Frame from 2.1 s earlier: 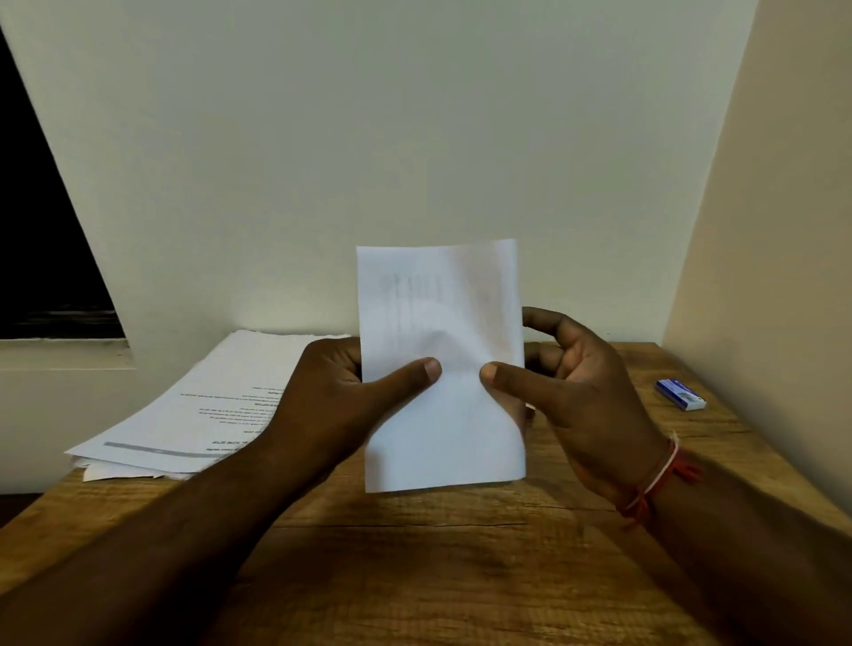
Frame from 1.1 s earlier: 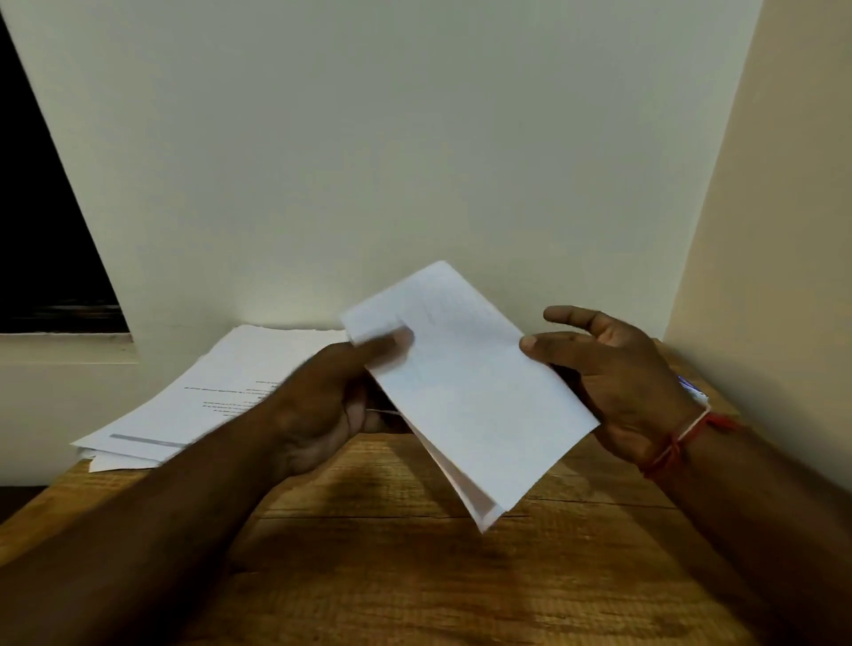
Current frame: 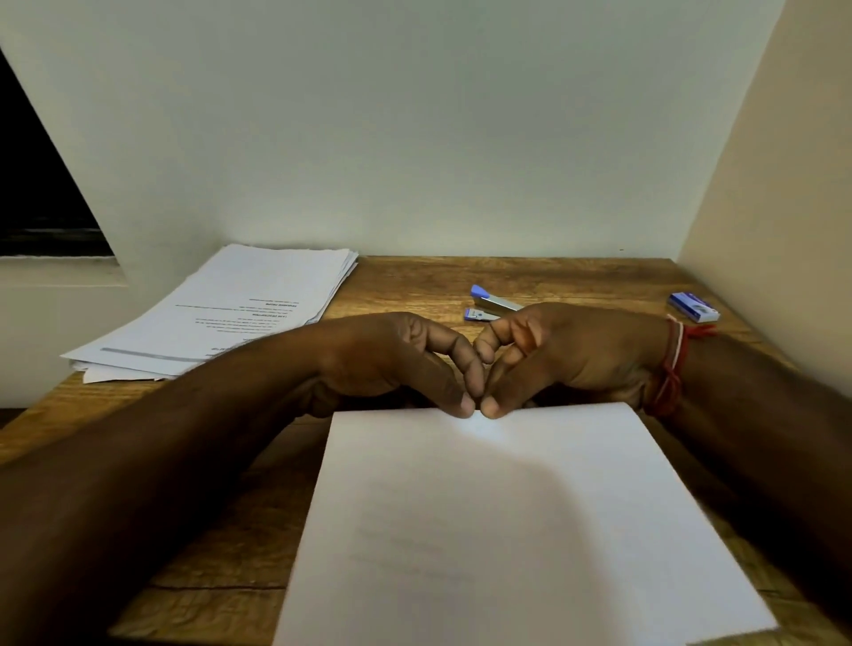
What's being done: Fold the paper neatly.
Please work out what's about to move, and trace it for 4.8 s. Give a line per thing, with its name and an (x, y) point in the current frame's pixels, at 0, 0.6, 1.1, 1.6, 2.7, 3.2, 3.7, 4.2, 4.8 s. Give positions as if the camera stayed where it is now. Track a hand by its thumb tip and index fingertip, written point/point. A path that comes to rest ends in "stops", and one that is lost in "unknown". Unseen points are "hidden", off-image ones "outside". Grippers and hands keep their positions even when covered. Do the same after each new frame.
folded white paper: (499, 526) (540, 461) (508, 505) (409, 452) (466, 422) (444, 449) (501, 412) (477, 421) (438, 395)
left hand: (459, 411)/(475, 392) (419, 308)/(422, 349) (440, 392)/(442, 400) (377, 362)/(376, 371) (439, 347)/(421, 365) (428, 330)/(428, 348) (437, 307)/(433, 323) (441, 320)/(421, 351) (445, 293)/(430, 318)
right hand: (497, 424)/(474, 368) (527, 385)/(541, 340) (468, 368)/(455, 393) (543, 336)/(553, 373) (484, 322)/(482, 323) (492, 343)/(485, 333) (490, 332)/(478, 318) (484, 349)/(475, 345) (492, 291)/(458, 291)

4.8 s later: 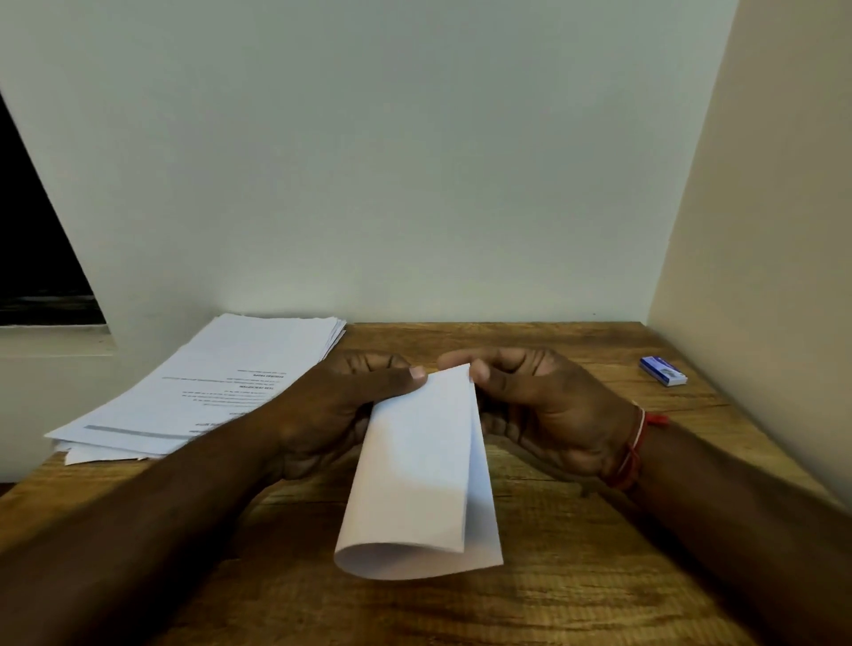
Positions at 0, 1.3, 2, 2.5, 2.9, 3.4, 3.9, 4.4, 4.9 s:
folded white paper: (421, 473) (401, 478) (388, 485) (384, 484) (398, 433) (434, 405) (450, 399) stops
left hand: (426, 372)/(413, 393) (434, 377)/(427, 369) (431, 366)/(446, 374) (426, 360)/(440, 370) (427, 342)/(417, 341) (422, 341)/(390, 324) (417, 339)/(404, 347) (400, 324)/(397, 309) (393, 319)/(390, 299)
right hand: (469, 372)/(439, 368) (462, 376)/(437, 368) (460, 376)/(439, 369) (456, 375)/(440, 368) (457, 364)/(450, 353) (490, 339)/(484, 336) (498, 332)/(493, 328) (504, 320)/(501, 323) (504, 318)/(501, 322)

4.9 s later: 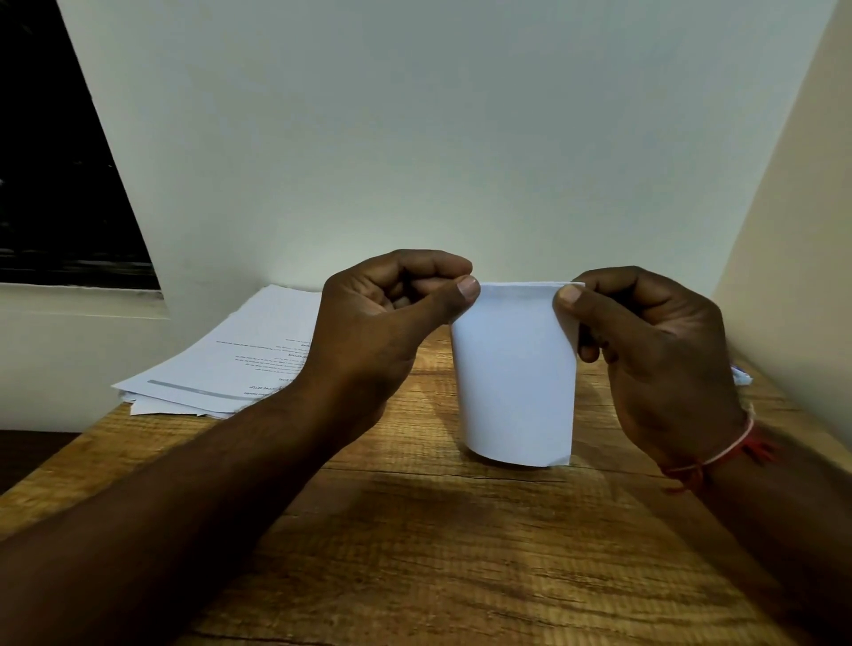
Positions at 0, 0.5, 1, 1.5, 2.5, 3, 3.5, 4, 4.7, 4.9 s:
folded white paper: (516, 373) (524, 378) (472, 399) (476, 439) (467, 442) (509, 304) (482, 320) (492, 335) (495, 326) (498, 327)
left hand: (459, 293)/(456, 273) (456, 289)/(458, 264) (444, 316)/(453, 308) (427, 275)/(463, 351) (443, 372)/(428, 386) (441, 319)/(447, 321) (432, 296)/(424, 282) (433, 350)/(431, 323) (439, 351)/(435, 304) (437, 323)/(438, 300)
right hand: (574, 299)/(571, 302) (574, 297)/(572, 300) (544, 328)/(518, 310) (522, 355)/(524, 324) (529, 403)/(513, 366) (571, 325)/(568, 303) (570, 324)/(576, 303) (580, 329)/(558, 317) (589, 325)/(558, 314) (588, 325)/(558, 314)

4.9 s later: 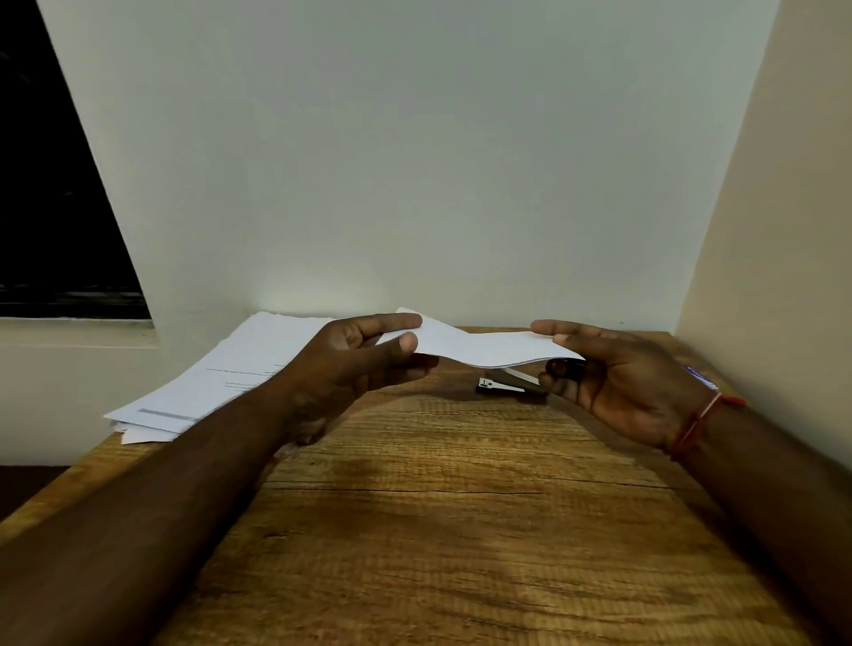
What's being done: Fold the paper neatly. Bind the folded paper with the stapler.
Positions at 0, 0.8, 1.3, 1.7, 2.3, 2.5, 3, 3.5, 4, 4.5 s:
folded white paper: (475, 348) (477, 342) (471, 354) (461, 350) (466, 316) (458, 304) (464, 298) (445, 299) (411, 275) (437, 265)
small blue and metal stapler: (509, 381) (509, 381) (509, 381) (509, 381) (509, 381) (509, 381) (509, 381) (509, 381) (513, 372) (533, 357)
left hand: (416, 346)/(418, 324) (408, 342)/(420, 322) (398, 311)/(409, 340) (387, 298)/(397, 338) (411, 328)/(385, 296) (421, 319)/(428, 305) (399, 304)/(418, 306) (435, 333)/(434, 318) (417, 307)/(423, 315) (453, 288)/(441, 287)
right hand: (560, 343)/(532, 333) (562, 342)/(536, 332) (566, 309)/(523, 337) (528, 376)/(516, 336) (529, 357)/(520, 324) (524, 351)/(544, 289) (528, 344)/(525, 312) (536, 320)/(522, 317) (505, 380)/(521, 386) (523, 333)/(479, 350)

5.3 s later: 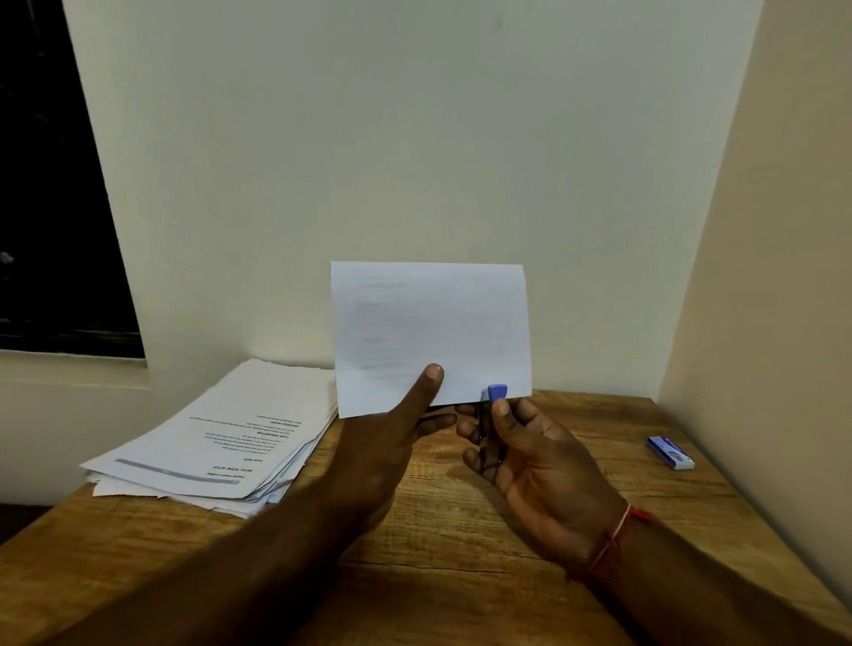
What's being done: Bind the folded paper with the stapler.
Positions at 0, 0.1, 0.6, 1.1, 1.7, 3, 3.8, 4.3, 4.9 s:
folded white paper: (431, 337) (431, 337) (436, 331) (398, 437) (383, 477) (393, 464) (401, 524) (427, 570) (436, 566)
small blue and metal stapler: (493, 424) (500, 419) (519, 409) (510, 440) (494, 465) (501, 438) (489, 441) (481, 457) (483, 452)
left hand: (430, 365)/(429, 369) (431, 367)/(431, 377) (425, 362)/(420, 370) (351, 338)/(366, 365) (396, 380)/(386, 402) (392, 372)/(384, 393) (485, 460)/(467, 400) (479, 466)/(456, 450) (486, 462)/(460, 454)
right hand: (495, 406)/(475, 395) (503, 403)/(487, 390) (522, 396)/(509, 377) (505, 423)/(487, 421) (488, 450)/(477, 451) (503, 434)/(494, 426) (479, 441)/(469, 440) (472, 467)/(476, 445) (473, 458)/(469, 411)

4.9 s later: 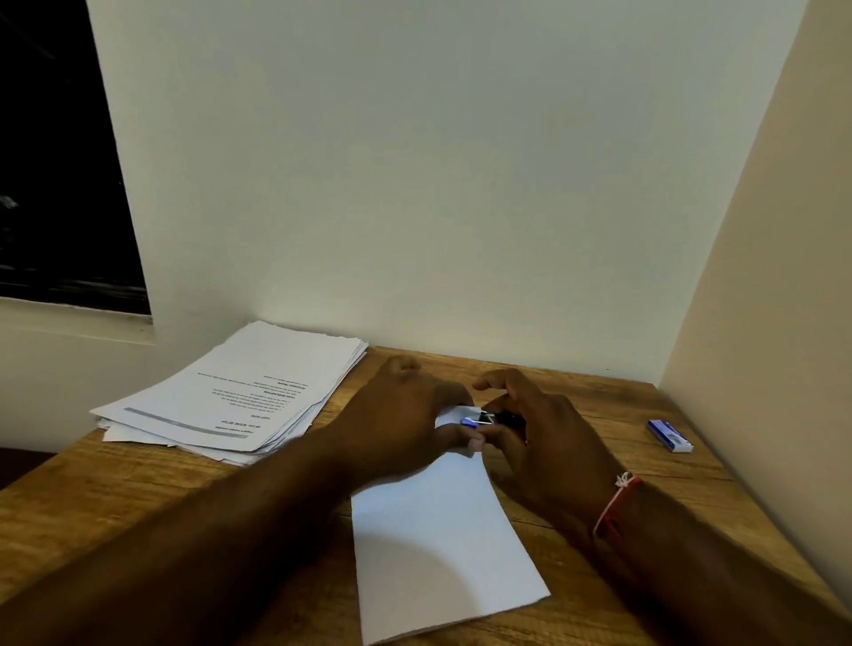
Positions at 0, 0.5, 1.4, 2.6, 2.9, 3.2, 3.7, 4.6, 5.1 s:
folded white paper: (437, 527) (430, 530) (403, 561) (485, 549) (490, 548) (488, 552) (500, 555) (460, 522) (503, 538)
small blue and metal stapler: (490, 422) (493, 430) (517, 436) (510, 428) stops
left hand: (491, 433)/(465, 424) (442, 425)/(441, 422) (432, 435)/(403, 452) (458, 431)/(464, 431) (461, 427)/(463, 430) (469, 424)/(471, 431) (479, 425)/(472, 437) (471, 440)/(475, 443) (468, 423)/(471, 430)
right hand: (478, 429)/(477, 383) (501, 425)/(486, 421) (497, 444)/(515, 446) (479, 423)/(475, 418) (477, 427)/(483, 429) (498, 440)/(487, 436) (512, 408)/(499, 414) (408, 356)/(406, 364) (457, 362)/(467, 390)

